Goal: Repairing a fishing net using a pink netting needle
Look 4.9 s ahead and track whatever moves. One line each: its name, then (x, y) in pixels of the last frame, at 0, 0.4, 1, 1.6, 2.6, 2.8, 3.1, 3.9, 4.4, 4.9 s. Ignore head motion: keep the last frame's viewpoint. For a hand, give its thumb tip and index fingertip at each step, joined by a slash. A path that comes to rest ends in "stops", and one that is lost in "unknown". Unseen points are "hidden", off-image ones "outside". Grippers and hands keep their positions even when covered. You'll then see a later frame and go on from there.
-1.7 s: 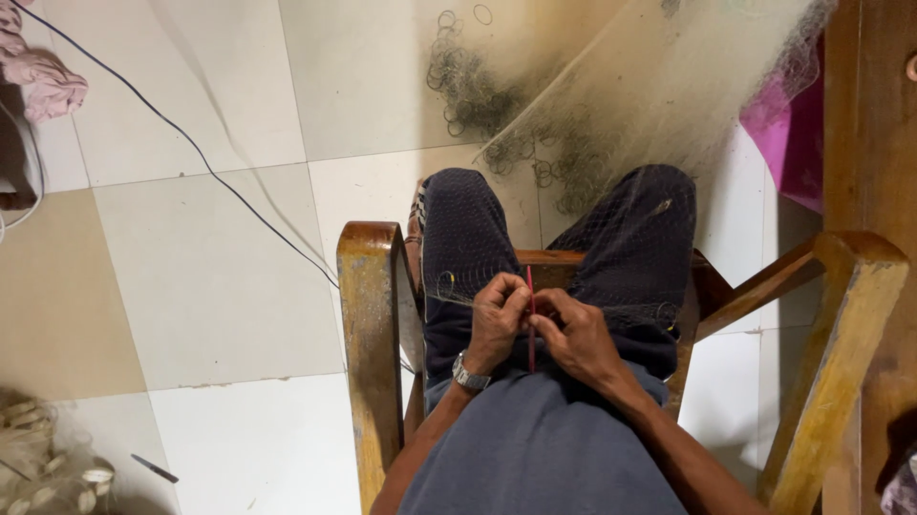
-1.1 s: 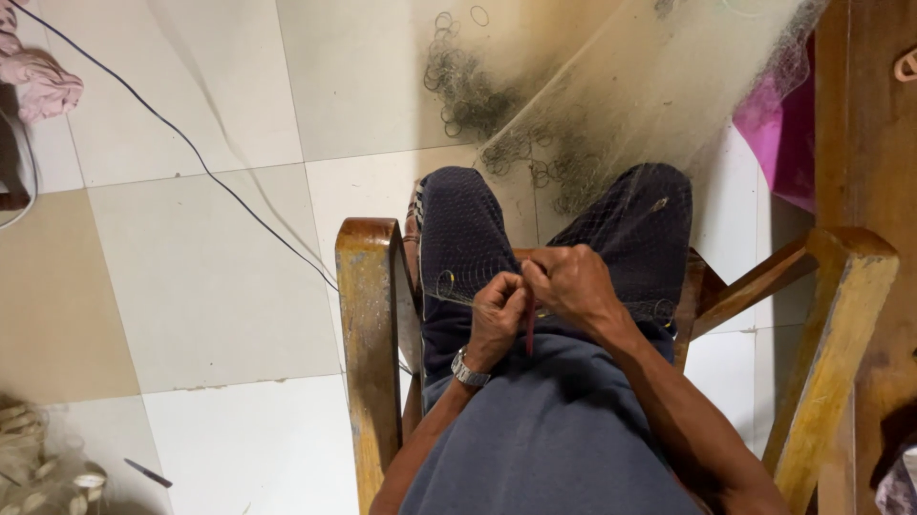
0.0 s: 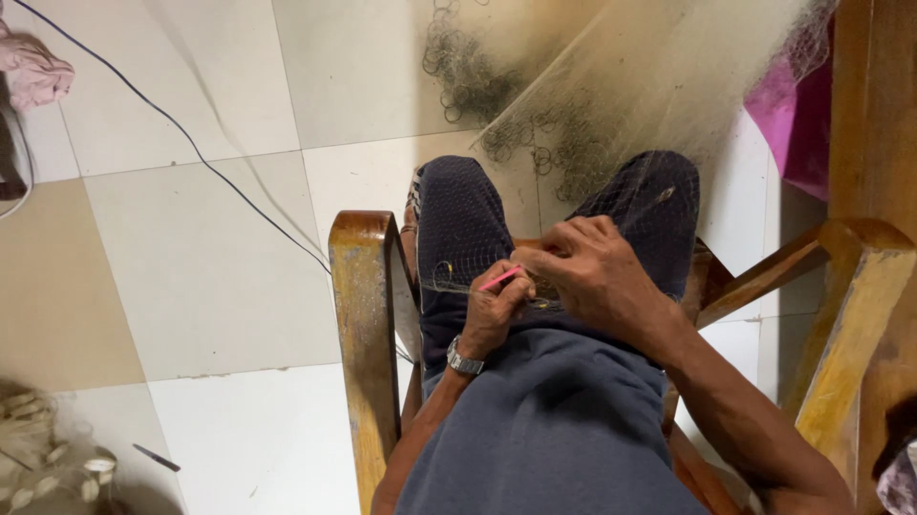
pink netting needle: (542, 260) (568, 263) (574, 268) (548, 267) (531, 150) (619, 148) (642, 195) (639, 144) (590, 125) (586, 121)
translucent fishing net: (623, 129) (625, 129) (625, 128) (624, 128) (615, 123) (629, 120) (644, 117) (609, 103) (591, 101) (586, 101)
left hand: (530, 280)/(528, 284) (530, 279)/(529, 283) (528, 278)/(530, 284) (530, 278)/(530, 293) (514, 275)/(513, 269) (523, 268)/(513, 260) (523, 257)/(518, 248) (533, 252)/(521, 249) (541, 261)/(527, 260) (543, 268)/(541, 250)
right hand: (540, 263)/(524, 259) (574, 261)/(567, 263) (576, 270)/(570, 270) (532, 272)/(518, 262) (529, 154)/(516, 151) (618, 144)/(606, 146) (643, 194)/(632, 195) (640, 135)/(627, 134) (588, 119)/(577, 117) (583, 118)/(576, 115)

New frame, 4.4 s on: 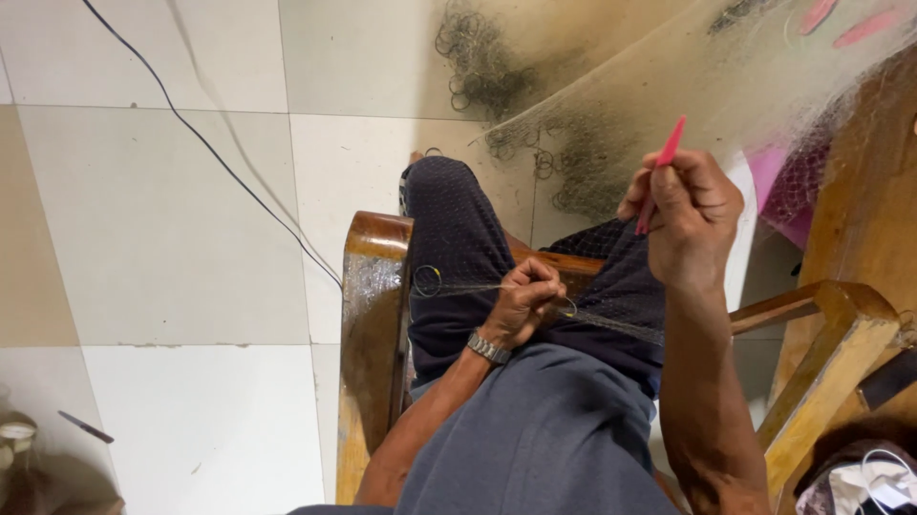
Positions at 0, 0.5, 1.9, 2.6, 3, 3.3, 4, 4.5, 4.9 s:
pink netting needle: (661, 175) (663, 173) (580, 277) (424, 250) (424, 254) (418, 258) (446, 194) (426, 252) (417, 269)
left hand: (559, 286)/(544, 284) (561, 295)/(560, 276) (553, 279)/(559, 273) (549, 282)/(552, 274) (552, 288)/(556, 279) (555, 301)/(557, 292) (543, 305)/(545, 296) (542, 293)/(548, 283) (547, 293)/(550, 287)
right hand: (660, 168)/(648, 164) (661, 170)/(651, 164) (584, 285)/(573, 266) (425, 245)/(412, 241) (425, 250)/(411, 241) (413, 253)/(402, 243) (439, 198)/(432, 186) (418, 250)/(406, 237) (409, 267)/(397, 256)

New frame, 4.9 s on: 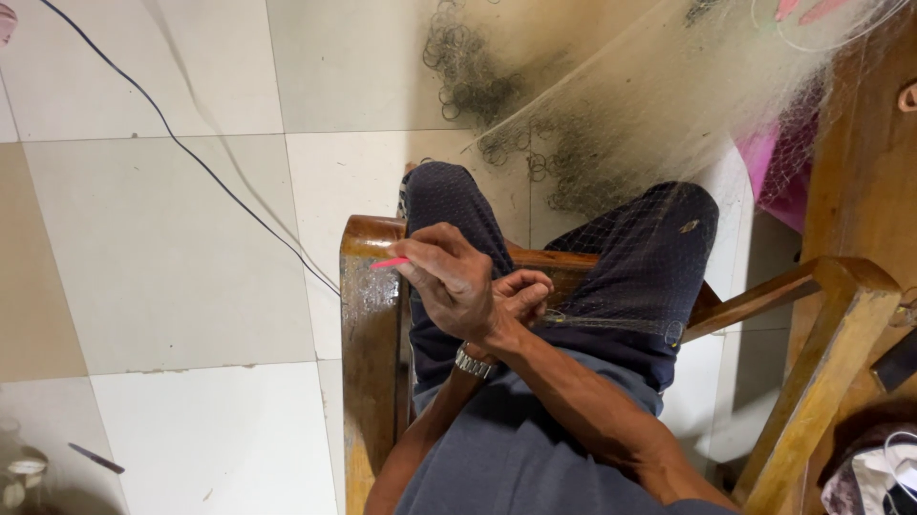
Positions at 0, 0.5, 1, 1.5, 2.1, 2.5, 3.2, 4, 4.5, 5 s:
pink netting needle: (411, 260) (397, 270) (396, 277) (399, 262) (398, 259) (392, 269) (387, 306) (590, 294) (575, 302) (543, 269)
right hand: (403, 259)/(391, 249) (390, 273)/(381, 263) (388, 279)/(377, 269) (393, 266)/(385, 254) (391, 264)/(381, 252) (384, 271)/(373, 260) (387, 308)/(377, 294) (589, 299)/(585, 286) (582, 312)/(575, 294) (551, 277)/(548, 254)

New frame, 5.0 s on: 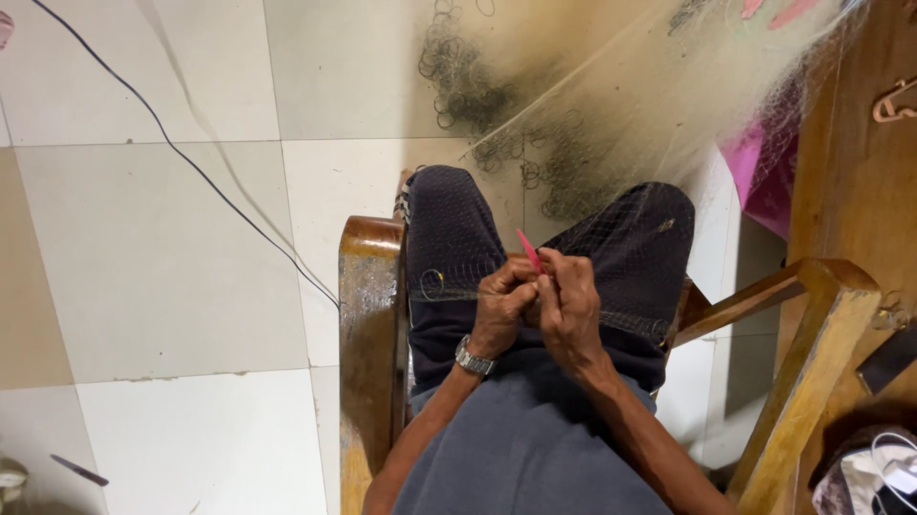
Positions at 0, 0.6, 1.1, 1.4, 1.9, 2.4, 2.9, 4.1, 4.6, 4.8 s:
pink netting needle: (539, 267) (532, 263) (564, 275) (580, 284) (546, 295) (403, 362) (366, 359) (499, 249) (474, 285) (400, 335)
left hand: (540, 283)/(542, 278) (539, 283)/(533, 286) (538, 286)/(536, 285) (540, 286)/(539, 287) (541, 291)/(535, 291) (532, 287)/(530, 290) (529, 297)/(527, 297) (527, 285)/(528, 256) (527, 299)/(525, 297) (518, 291)/(530, 295)
right hand: (546, 275)/(543, 253) (517, 258)/(509, 257) (550, 279)/(535, 277) (590, 288)/(578, 283) (533, 298)/(520, 287) (413, 360)/(395, 356) (378, 359)/(362, 352) (504, 252)/(490, 248) (488, 288)/(461, 284) (412, 336)/(399, 333)

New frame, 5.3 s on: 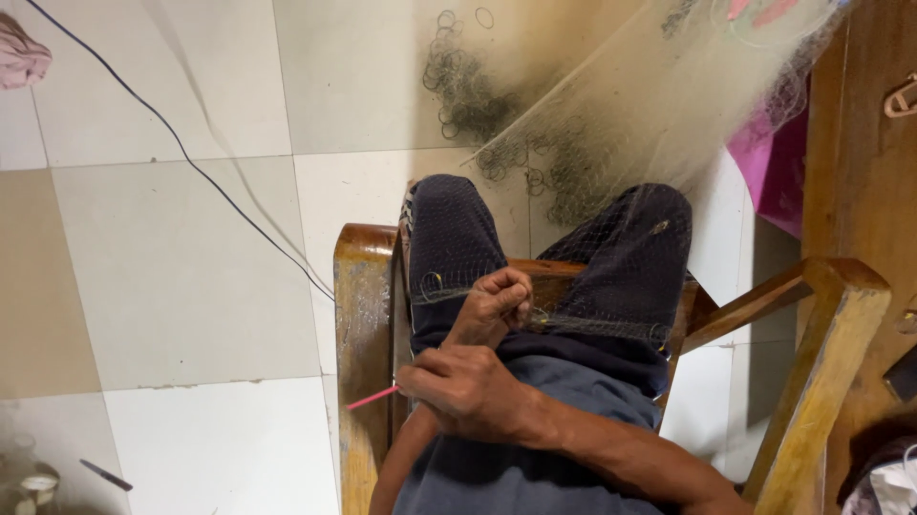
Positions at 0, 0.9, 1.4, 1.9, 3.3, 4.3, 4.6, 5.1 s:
pink netting needle: (398, 388) (397, 378) (405, 379) (398, 388) (409, 276) (375, 208) (374, 215) (424, 182)
translucent fishing net: (623, 143) (623, 141) (628, 145) (629, 143) (624, 144) (629, 149) (629, 147) (643, 149)
left hand: (522, 288)/(527, 291) (523, 314)/(524, 308) (524, 315)/(528, 312) (519, 305)/(520, 306) (519, 303)/(523, 292) (514, 287)/(507, 284) (515, 283)/(503, 289) (535, 290)/(537, 273)
right hand: (417, 376)/(406, 383) (409, 372)/(398, 376) (415, 372)/(406, 376) (410, 375)/(404, 386) (417, 292)/(400, 291) (392, 214)/(373, 219) (385, 220)/(366, 222) (433, 191)/(426, 201)

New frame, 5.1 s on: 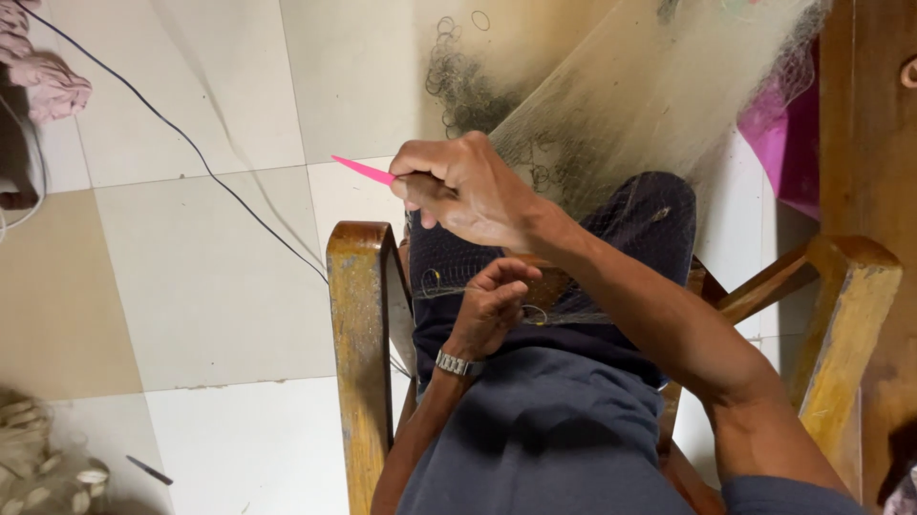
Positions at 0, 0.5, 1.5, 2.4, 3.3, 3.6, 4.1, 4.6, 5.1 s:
pink netting needle: (394, 180) (434, 163) (407, 346) (609, 261) (540, 268) (557, 275) (594, 258) (598, 246) (579, 242)
translucent fishing net: (625, 139) (642, 142) (646, 152) (648, 146) (646, 145) (634, 141) (634, 144) (628, 143) (617, 141)
left hand: (526, 283)/(527, 267) (538, 307)/(538, 288) (514, 288)/(527, 288) (526, 282)/(530, 288) (541, 276)/(543, 288) (532, 282)/(526, 285) (538, 278)/(538, 280) stops
right hand: (403, 189)/(397, 199) (448, 171)/(433, 176) (412, 341)/(403, 341) (609, 242)/(603, 251) (525, 268)/(524, 263) (540, 275)/(525, 274) (582, 263)/(566, 259) (582, 254)/(566, 256) (559, 253)/(562, 251)

